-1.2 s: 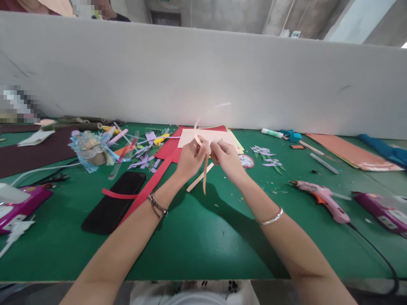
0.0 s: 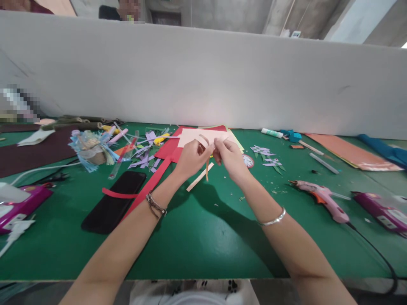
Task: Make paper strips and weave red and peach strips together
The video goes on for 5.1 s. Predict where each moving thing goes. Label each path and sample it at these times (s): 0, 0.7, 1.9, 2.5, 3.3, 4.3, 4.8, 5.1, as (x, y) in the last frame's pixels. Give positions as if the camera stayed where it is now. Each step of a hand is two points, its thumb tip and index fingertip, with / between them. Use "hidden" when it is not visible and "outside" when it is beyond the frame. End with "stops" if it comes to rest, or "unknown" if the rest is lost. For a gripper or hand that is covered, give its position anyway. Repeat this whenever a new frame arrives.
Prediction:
peach paper strip: (207, 164) (209, 161) (211, 163) (206, 161) (210, 158) (210, 154) (210, 150) (212, 152)
left hand: (212, 145)/(208, 152) (211, 138)/(205, 153) (208, 141)/(204, 152) (207, 142)/(201, 155) (211, 144)/(204, 156) (209, 144)/(204, 157) (206, 138)/(204, 153) (212, 146)/(206, 158)

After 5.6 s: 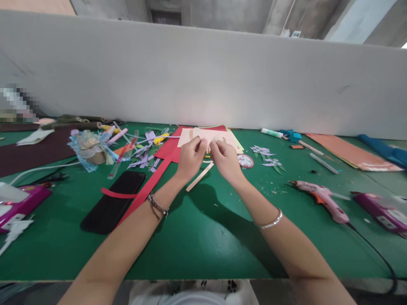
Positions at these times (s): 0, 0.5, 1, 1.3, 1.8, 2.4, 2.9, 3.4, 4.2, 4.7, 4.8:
peach paper strip: (209, 151) (209, 161) (213, 152) (217, 144) (216, 147) (207, 162) (207, 165) (216, 164) (211, 209) (205, 214) (205, 212)
peach paper strip: (205, 147) (206, 154) (197, 156) (181, 151) (173, 166) stops
left hand: (206, 139)/(202, 154) (209, 142)/(201, 157) (193, 130)/(192, 148) (180, 135)/(178, 129) (223, 154)/(226, 165) (215, 152)/(215, 158) (215, 151)/(220, 161) (226, 162)/(226, 172) (212, 214)/(199, 224) (201, 216)/(192, 223) (200, 213)/(192, 222)
right hand: (210, 143)/(216, 157) (210, 139)/(215, 155) (206, 145)/(213, 160) (211, 149)/(218, 161) (234, 139)/(240, 158) (217, 143)/(211, 143) (210, 154)/(210, 157) (229, 147)/(228, 149) (217, 213)/(211, 202) (207, 211)/(213, 220) (210, 206)/(214, 216)

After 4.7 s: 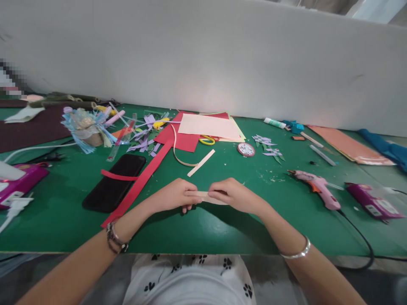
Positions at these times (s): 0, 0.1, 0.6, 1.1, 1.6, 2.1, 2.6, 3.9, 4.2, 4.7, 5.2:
peach paper strip: (207, 197) (206, 196) (213, 192) (210, 200) (202, 189) (202, 188) (202, 189) (201, 181) (202, 182) (206, 181) (209, 177)
left hand: (203, 199)/(194, 206) (202, 197)/(194, 205) (198, 186)/(195, 194) (196, 188)/(194, 194) (198, 189)/(198, 190) (201, 194)/(200, 190) (201, 189)/(194, 192) (200, 181)/(199, 184) (197, 179)/(198, 186) (192, 174)/(195, 180) (186, 169)/(190, 176)
right hand: (209, 195)/(213, 203) (212, 190)/(214, 200) (221, 175)/(210, 166) (211, 190)/(206, 199) (204, 193)/(204, 205) (202, 198)/(207, 212) (205, 196)/(208, 203) (205, 188)/(205, 199) (207, 186)/(203, 196) (210, 192)/(206, 190) (222, 188)/(214, 182)

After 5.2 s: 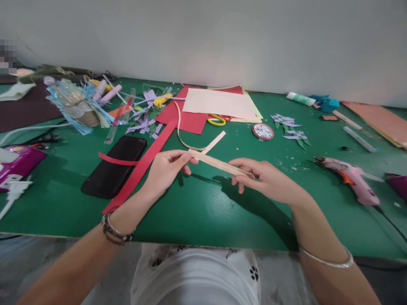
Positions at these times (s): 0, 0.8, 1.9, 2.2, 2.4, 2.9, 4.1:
peach paper strip: (219, 164) (216, 156) (218, 150) (217, 148) (217, 152) (241, 172) (219, 165)
left hand: (192, 154)/(196, 162) (187, 149)/(191, 155) (184, 148)/(187, 151) (184, 148)/(185, 154) (180, 145)/(180, 145) (231, 172)/(223, 186) (208, 175)/(202, 185)
right hand: (236, 178)/(225, 171) (243, 161)/(241, 171) (251, 152)/(252, 162) (249, 149)/(247, 157) (247, 152)/(249, 162) (243, 165)/(248, 179) (228, 144)/(230, 149)

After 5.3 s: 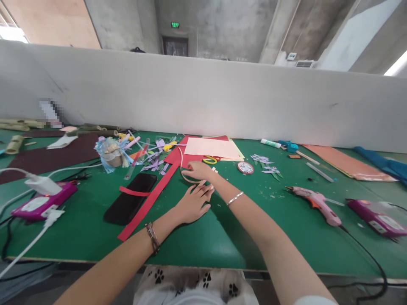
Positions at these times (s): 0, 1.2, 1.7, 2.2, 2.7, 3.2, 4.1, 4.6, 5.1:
peach paper strip: (182, 169) (213, 182) (213, 191) (215, 185) (212, 187) (212, 183) (214, 183) (213, 180) (213, 179)
left hand: (210, 205)/(212, 194) (215, 172)/(217, 180) (217, 187)/(218, 197) (207, 190)/(204, 200) (206, 189)/(203, 196) (208, 186)/(205, 187) (214, 185)/(213, 188) (209, 180)/(211, 183) (210, 178)/(212, 182)
right hand: (184, 171)/(189, 170) (214, 172)/(212, 173) (217, 177)/(218, 174) (223, 181)/(218, 175) (218, 188)/(219, 193) (216, 184)/(227, 189) (212, 188)/(212, 192) (213, 185)/(220, 195) (215, 184)/(220, 194)

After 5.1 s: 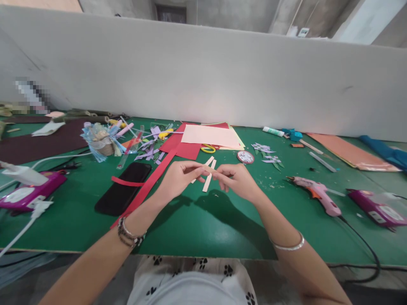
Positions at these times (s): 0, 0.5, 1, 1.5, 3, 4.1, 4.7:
peach paper strip: (209, 170) (208, 171) (209, 174) (209, 175) (199, 160) (201, 160) (211, 164)
left hand: (206, 169)/(209, 173) (206, 171)/(209, 176) (208, 174)/(207, 179) (206, 175)/(206, 180) (175, 158)/(178, 162) (176, 164)/(176, 165) (208, 168)/(204, 183)
right hand: (212, 175)/(218, 185) (209, 176)/(205, 179) (210, 178)/(207, 186) (209, 179)/(206, 185) (223, 163)/(222, 165) (230, 159)/(228, 165) (216, 161)/(216, 165)

